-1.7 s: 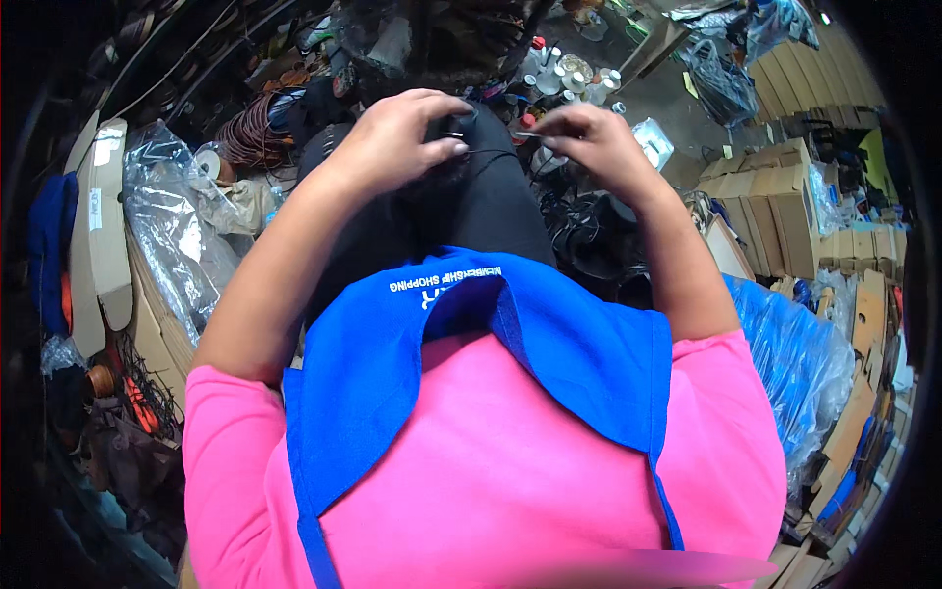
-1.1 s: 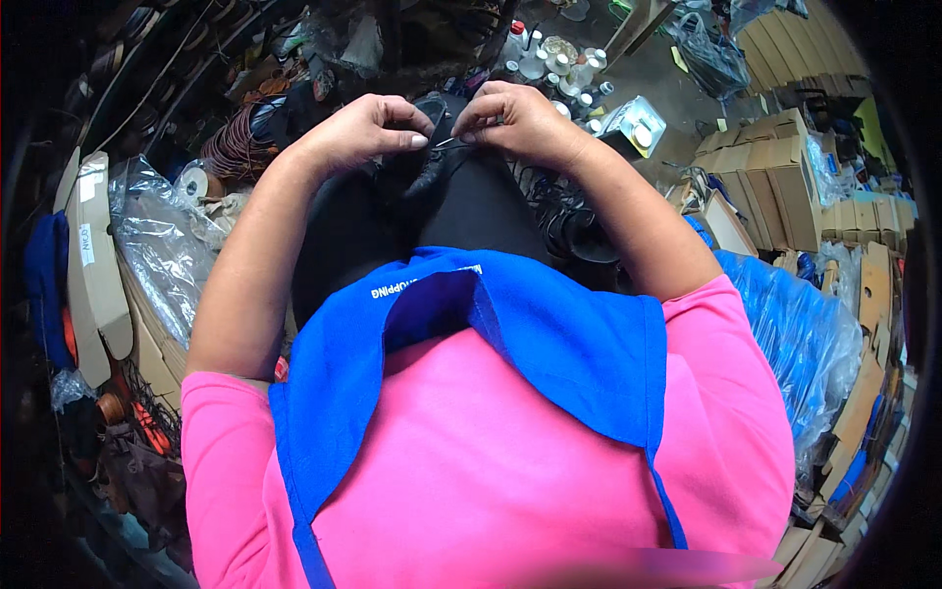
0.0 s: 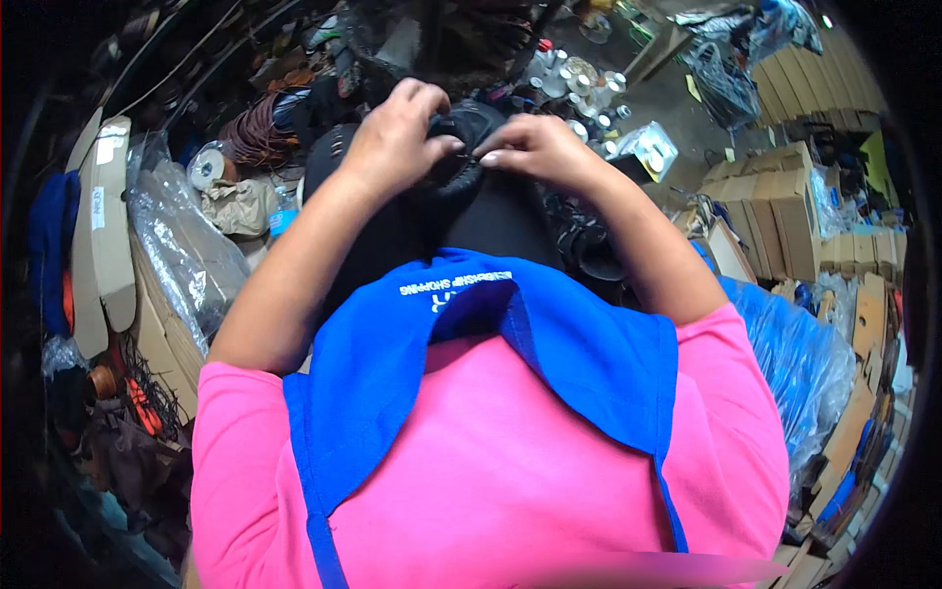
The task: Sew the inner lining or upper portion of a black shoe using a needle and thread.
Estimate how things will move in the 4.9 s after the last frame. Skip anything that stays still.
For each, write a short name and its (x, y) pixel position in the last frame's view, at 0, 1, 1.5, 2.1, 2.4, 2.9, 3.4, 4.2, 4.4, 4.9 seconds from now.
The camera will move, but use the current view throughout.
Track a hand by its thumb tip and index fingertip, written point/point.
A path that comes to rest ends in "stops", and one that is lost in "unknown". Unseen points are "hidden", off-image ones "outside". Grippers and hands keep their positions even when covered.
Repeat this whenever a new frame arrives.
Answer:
metal sewing needle: (474, 158) (499, 162) (499, 162) (490, 155) (485, 151) (477, 146) (479, 145) (460, 151) (454, 146) (472, 152)
metal sewing needle: hidden hidden hidden hidden hidden hidden hidden hidden (438, 162) (453, 150)
black thread: hidden (425, 134) (366, 175) (347, 163) (356, 162) (488, 160) (487, 162) (468, 136) (464, 130) (479, 161)
left hand: (447, 149)/(442, 118) (338, 49)/(335, 91) (276, 153)/(267, 116) (458, 188)/(444, 175) (458, 180)/(444, 171) (462, 137)/(469, 125) (454, 145)/(473, 132) (424, 126)/(450, 103) (406, 167)/(422, 148) (424, 161)/(438, 144)
right hand: (492, 156)/(484, 153) (570, 104)/(564, 144) (588, 161)/(587, 134) (481, 133)/(507, 135) (512, 163)/(537, 169) (506, 151)/(488, 140) (497, 148)/(491, 137) (494, 158)/(481, 143) (494, 177)/(477, 154) (504, 150)/(478, 145)

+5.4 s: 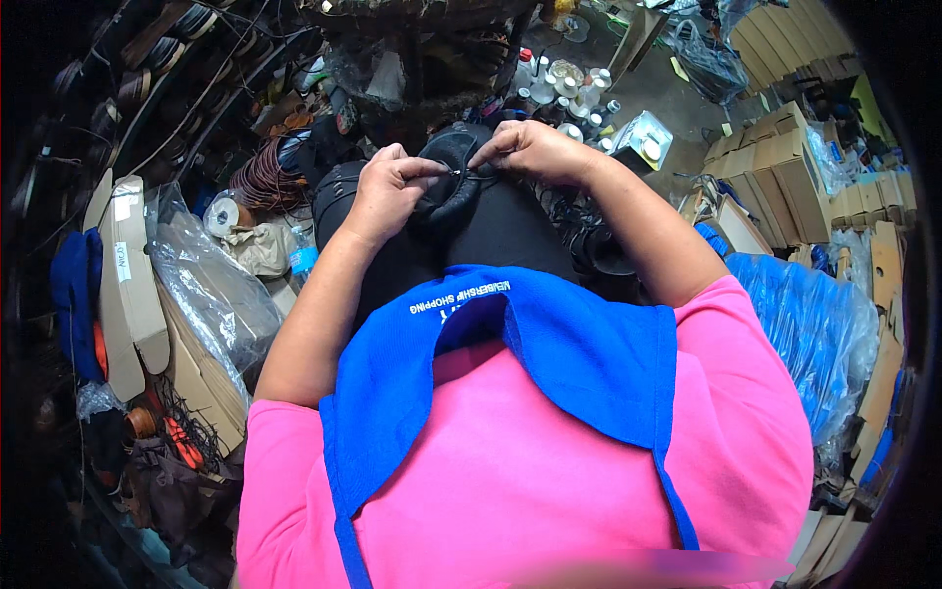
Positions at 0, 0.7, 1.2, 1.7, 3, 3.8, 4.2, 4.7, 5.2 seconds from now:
metal sewing needle: (467, 171) (451, 171) (442, 173) hidden hidden hidden hidden hidden hidden
metal sewing needle: (452, 171) (470, 171) (484, 160) (490, 152) (675, 161) (469, 159) (462, 170) hidden hidden
black thread: (478, 180) (472, 166) (467, 156) (470, 149) (403, 177) (470, 145) (463, 153) (455, 162) (447, 171)
left hand: (427, 182)/(440, 165) (450, 181)/(451, 166) (431, 182)/(428, 172) (441, 175)/(441, 166) (139, 268)/(133, 263) (453, 167)/(451, 159) (452, 171)/(462, 162) (445, 167)/(455, 141) (404, 185)/(404, 169)
right hand: (499, 167)/(474, 166) (478, 176)/(470, 165) (491, 174)/(500, 175) (513, 126)/(517, 115) (676, 167)/(680, 161) (490, 148)/(479, 141) (487, 173)/(477, 165) (480, 169)/(473, 164) (498, 156)/(509, 148)

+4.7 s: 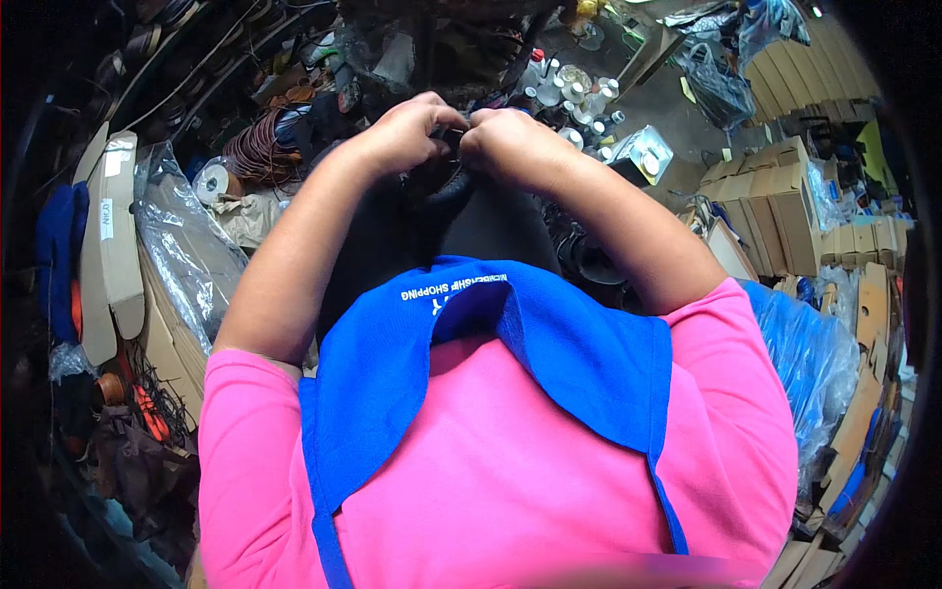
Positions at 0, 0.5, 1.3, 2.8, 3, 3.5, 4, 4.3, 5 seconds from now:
black thread: (455, 151) (446, 159) (397, 172) (354, 176) (354, 176) (354, 176) hidden hidden hidden
left hand: (444, 155)/(458, 130) (400, 169)/(402, 152) (295, 154)/(294, 114) (459, 214)/(454, 192) (458, 215)/(452, 194) (456, 214)/(452, 193) (431, 186)/(428, 167) (469, 158)/(464, 134) (460, 158)/(471, 151)
right hand: (479, 160)/(472, 155) (499, 150)/(511, 144) (581, 172)/(576, 144) (682, 355)/(678, 232) (693, 364)/(673, 229) (722, 369)/(665, 235) (691, 21)/outside (487, 176)/(506, 166) (506, 174)/(494, 163)

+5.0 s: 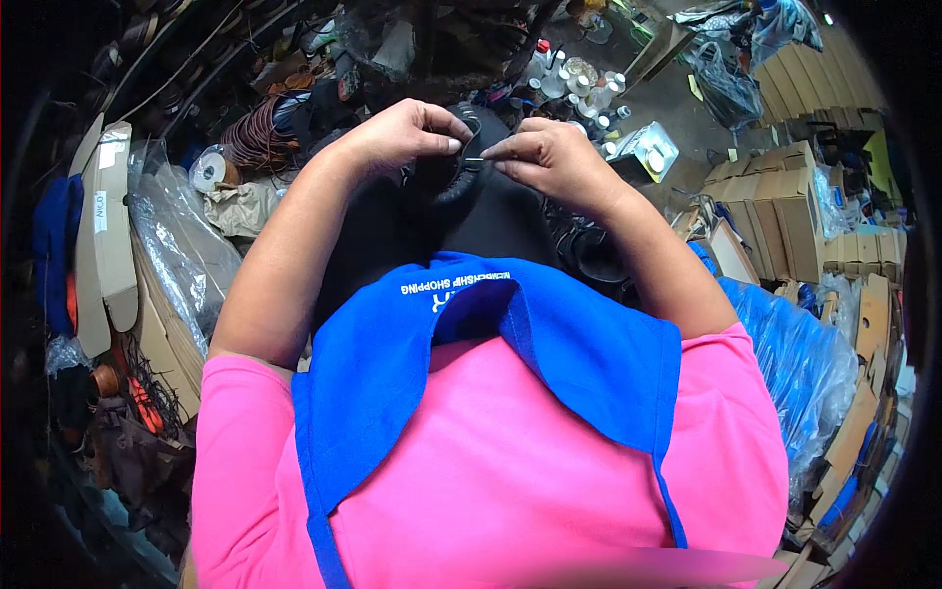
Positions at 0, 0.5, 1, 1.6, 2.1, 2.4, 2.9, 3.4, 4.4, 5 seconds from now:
black shoe: (446, 162) (446, 166) (440, 165) (442, 171) (443, 168) (449, 172) (451, 175) (426, 162) (426, 162) (434, 173)
metal sewing needle: hidden hidden hidden (446, 157) (451, 160) (459, 162) (480, 159) (486, 155) (522, 141) (528, 143)
metal sewing needle: (474, 159) (477, 159) (460, 161) (466, 160) (470, 161) (471, 163) (459, 164) (435, 161) (386, 163) (432, 163)
black thread: hidden hidden hidden (446, 139) (449, 139) (458, 142) (473, 146) (466, 142) (455, 149) (429, 130)
left hand: (458, 151)/(470, 143) (457, 158)/(475, 147) (446, 143)/(467, 126) (414, 172)/(430, 157) (424, 168)/(441, 154) (438, 168)/(453, 155) (454, 172)/(455, 161) (421, 168)/(418, 158) (376, 173)/(382, 164) (408, 174)/(415, 162)
right hand: (506, 169)/(493, 156) (498, 163)/(488, 152) (484, 166)/(479, 158) (498, 182)/(477, 161) (501, 160)/(479, 155) (502, 168)/(480, 158) (485, 172)/(476, 158) (502, 162)/(504, 159) (546, 146)/(539, 137) (442, 140)/(456, 125)

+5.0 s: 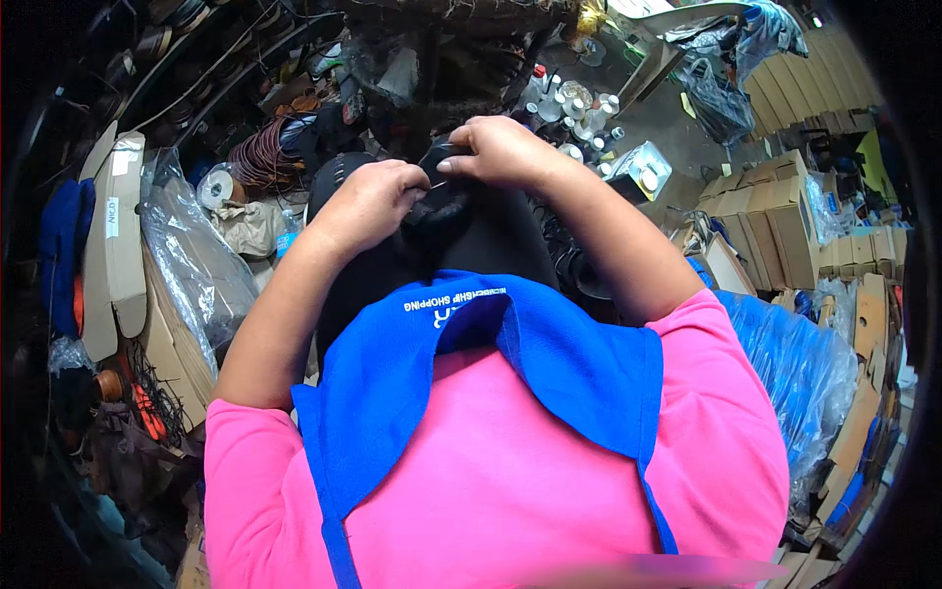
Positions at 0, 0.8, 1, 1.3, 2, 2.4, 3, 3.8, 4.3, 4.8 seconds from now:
metal sewing needle: (526, 165) (534, 167) (680, 175) (598, 202) (476, 170) (476, 173) (479, 175) (473, 181) (484, 178) (495, 175)
black thread: (433, 153) (412, 176) (396, 177) (407, 171) (478, 149) (478, 150) hidden hidden (415, 153) (389, 149)
left hand: (414, 195)/(421, 184) (304, 205)/(300, 196) (137, 247)/(133, 244) (251, 210)/(245, 177) (462, 169)/(463, 164) (465, 175)/(468, 167) (463, 177)/(469, 167) (443, 165)/(442, 139) (356, 107)/(375, 112) (329, 130)/(330, 131)
right hand: (446, 163)/(458, 148) (565, 181)/(554, 171) (681, 182)/(681, 175) (619, 209)/(604, 195) (494, 170)/(486, 164) (497, 169)/(489, 165) (497, 173)/(490, 167) (488, 169)/(481, 172) (558, 112)/(533, 118) (567, 171)/(560, 178)

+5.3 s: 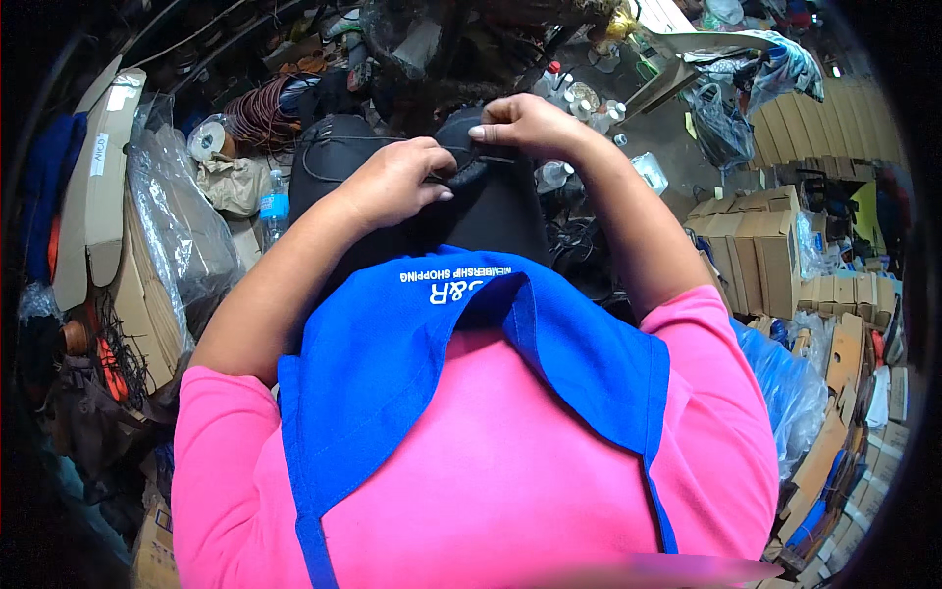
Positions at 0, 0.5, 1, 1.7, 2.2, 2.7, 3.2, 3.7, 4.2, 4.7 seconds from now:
metal sewing needle: (497, 159) (490, 159) (481, 158) (477, 157) (484, 161) (467, 159) (475, 161) stops
black thread: (361, 141) (361, 141) hidden hidden hidden (431, 146) (335, 144) stops
left hand: (441, 197)/(445, 170) (457, 197)/(439, 180) (453, 139)/(462, 123) (453, 152)/(471, 144) (459, 158)/(481, 146) (409, 156)/(437, 138) (438, 168)/(443, 160) (432, 160)/(449, 150) (435, 164)/(452, 156) (438, 165)/(456, 154)
right hand: (472, 137)/(489, 139) (475, 165)/(504, 176) (512, 170)/(500, 159) (496, 168)/(486, 155) (497, 167)/(483, 159) (498, 187)/(481, 162) (505, 172)/(485, 159) stops

